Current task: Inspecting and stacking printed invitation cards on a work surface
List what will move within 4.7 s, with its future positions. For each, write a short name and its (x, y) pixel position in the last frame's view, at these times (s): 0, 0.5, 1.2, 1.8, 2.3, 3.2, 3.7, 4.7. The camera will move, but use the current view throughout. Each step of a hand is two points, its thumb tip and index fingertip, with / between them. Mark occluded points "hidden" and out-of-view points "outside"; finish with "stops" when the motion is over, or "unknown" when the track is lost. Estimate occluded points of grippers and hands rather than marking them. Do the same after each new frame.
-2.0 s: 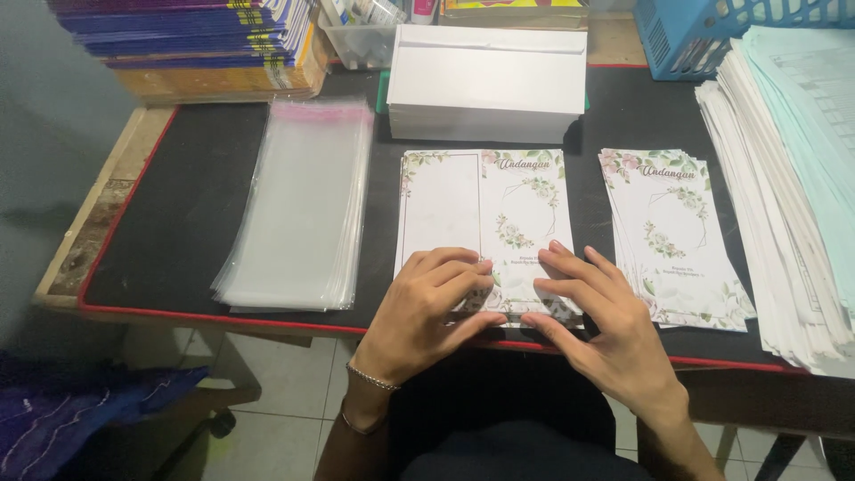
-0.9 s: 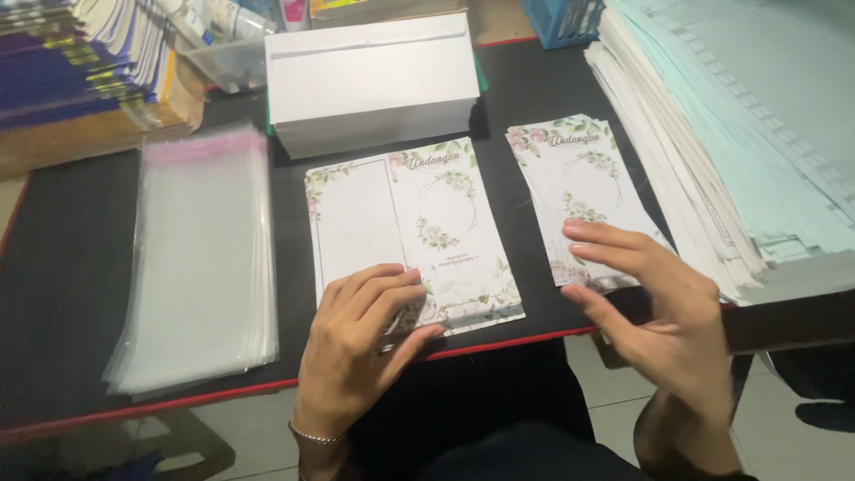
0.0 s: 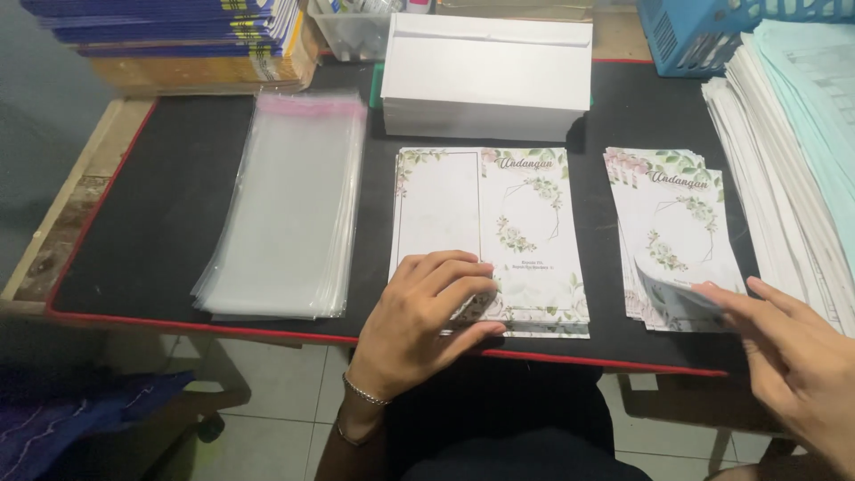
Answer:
floral invitation card: (683, 234) (631, 238) (467, 289) (506, 273) (545, 205) (477, 231) (484, 231) (484, 232)
left hand: (505, 326)/(490, 293) (508, 328)/(483, 275) (476, 378)/(473, 244) (493, 378)/(470, 261) (481, 318)/(419, 225) (428, 267)/(406, 225) (447, 264)/(419, 222) (444, 267)/(437, 231)
right hand: (740, 323)/(706, 286) (713, 314)/(705, 290) (557, 363)/(557, 309) (570, 345)/(579, 347) (607, 316)/(670, 269) (537, 329)/(547, 281) stops

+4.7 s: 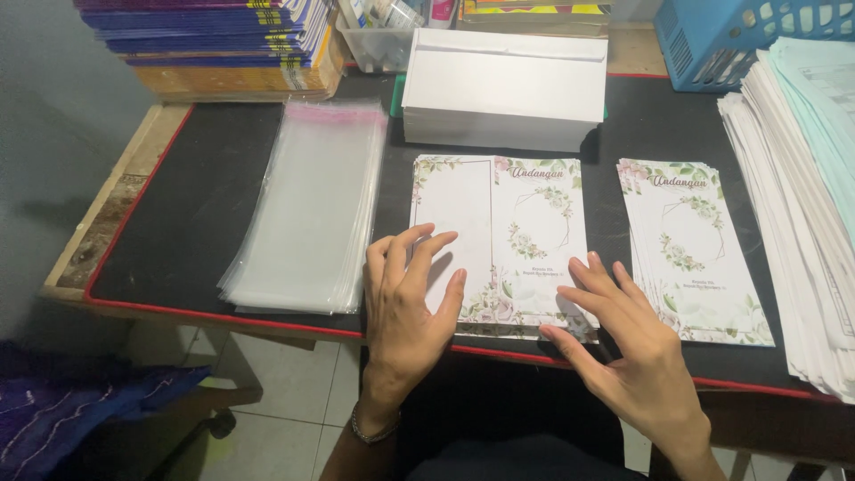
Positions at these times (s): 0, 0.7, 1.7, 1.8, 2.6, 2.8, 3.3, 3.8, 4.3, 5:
left hand: (459, 272)/(454, 237) (464, 267)/(446, 231) (454, 265)/(450, 236) (454, 265)/(449, 237) (500, 329)/(505, 289) (494, 317)/(494, 297) (484, 335)/(478, 277) (488, 318)/(489, 314) (478, 316)/(492, 320) (490, 328)/(499, 335)
right hand: (547, 337)/(560, 294) (545, 336)/(558, 293) (544, 337)/(562, 291) (544, 336)/(562, 292) (547, 340)/(559, 296) (545, 342)/(559, 295) (547, 344)/(557, 295) (486, 214)/(494, 184) (458, 167)/(483, 181) (446, 164)/(487, 175)

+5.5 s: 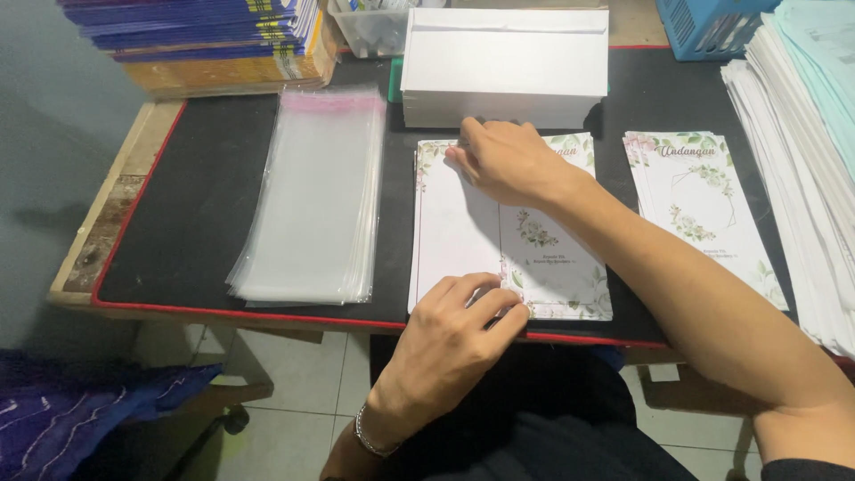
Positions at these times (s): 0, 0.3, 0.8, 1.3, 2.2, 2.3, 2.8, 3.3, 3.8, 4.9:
floral invitation card: (506, 222) (508, 223) (514, 215) (514, 217) (511, 216) (511, 215) (534, 218) stops
floral invitation card: (704, 215) (704, 215) (704, 215) (704, 215) (704, 215) (704, 215) (704, 215) (713, 211) (722, 194) (497, 276)
left hand: (504, 307)/(516, 310) (504, 304)/(519, 305) (513, 298)/(516, 282) (522, 298)/(515, 287) (529, 298)/(508, 289) (537, 298)/(510, 289) (557, 280)/(509, 292) (551, 268)/(508, 289) (542, 272)/(520, 284) (468, 326)/(556, 249)
right hand: (447, 149)/(479, 156) (449, 148)/(476, 153) (457, 138)/(480, 139) (459, 143)/(482, 136) (527, 193)/(537, 153) (573, 228)/(579, 183) (703, 332)/(702, 268) (762, 296)/(727, 250) (806, 275)/(774, 235) (586, 344)/(591, 326)

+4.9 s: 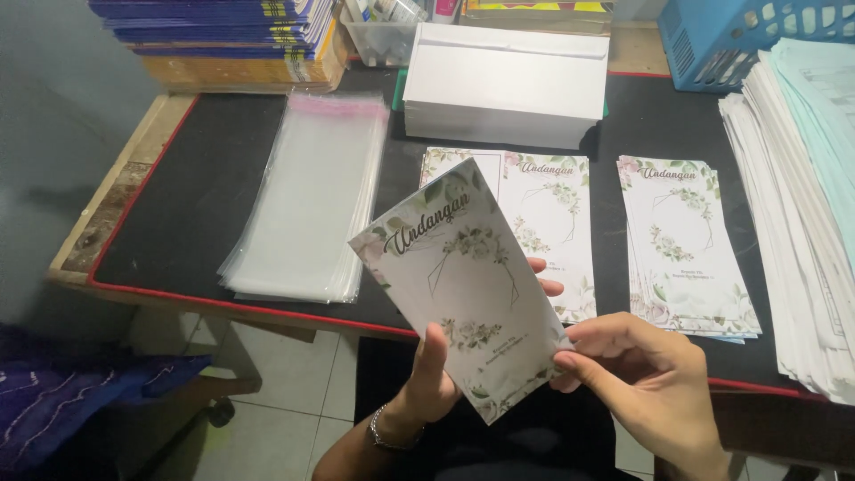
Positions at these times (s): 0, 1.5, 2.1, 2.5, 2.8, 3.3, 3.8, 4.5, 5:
floral invitation card: (465, 287) (552, 217) (524, 212) (503, 232) stops
left hand: (433, 333)/(532, 266) (491, 307)/(470, 235) (446, 270)/(428, 211) (440, 266)/(429, 225) (452, 263)/(434, 227) (455, 254)/(430, 221) stops
right hand: (558, 362)/(564, 344) (560, 359)/(611, 280) (565, 331)/(596, 256) (552, 330)/(558, 269) (549, 331)/(560, 269) (548, 333)/(566, 265) (538, 337)/(573, 263) (533, 326)/(582, 261) (679, 349)/(693, 280)

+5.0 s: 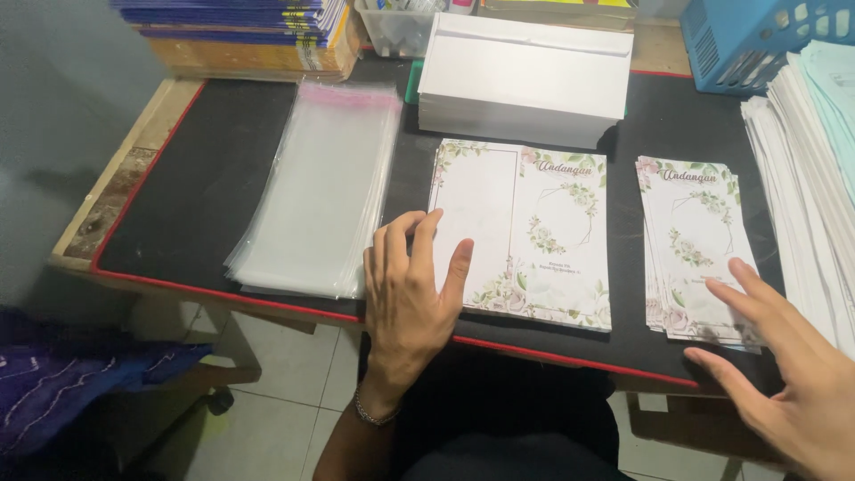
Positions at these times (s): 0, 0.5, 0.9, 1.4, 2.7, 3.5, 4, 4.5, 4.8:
floral invitation card: (699, 250) (699, 250) (692, 250) (694, 250) (689, 248) (693, 247) (692, 250) (702, 262) (713, 259)
right hand: (694, 355)/(714, 286) (699, 327)/(708, 277) (666, 312)/(723, 259) (654, 309)/(734, 256) (637, 319)/(714, 256) (655, 312)/(726, 260) (659, 315)/(722, 261) (670, 331)/(738, 257) (701, 318)/(762, 260)

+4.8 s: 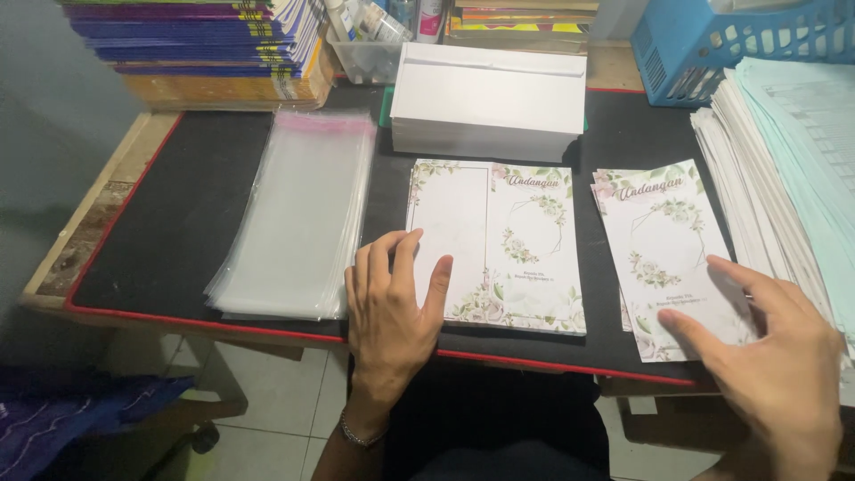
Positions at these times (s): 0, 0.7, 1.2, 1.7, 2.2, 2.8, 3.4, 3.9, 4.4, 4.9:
floral invitation card: (672, 259) (532, 287) (517, 293) (544, 289) (546, 247) (541, 249) (497, 241) (494, 246) stops
left hand: (446, 260)/(420, 235) (538, 374)/(541, 297) (526, 405)/(538, 285) (502, 372)/(485, 262) (479, 308)/(441, 237) (482, 334)/(462, 250) (437, 271)/(416, 232) (447, 267)/(423, 235) (446, 262)/(421, 235) (446, 270)/(423, 238)
right hand: (669, 316)/(718, 257) (586, 341)/(591, 299) (553, 340)/(565, 309) (579, 351)/(594, 339) (613, 317)/(654, 268) (572, 350)/(629, 280) (554, 333)/(567, 280) (541, 339)/(556, 292) (537, 342)/(555, 296) (534, 338)/(554, 297)

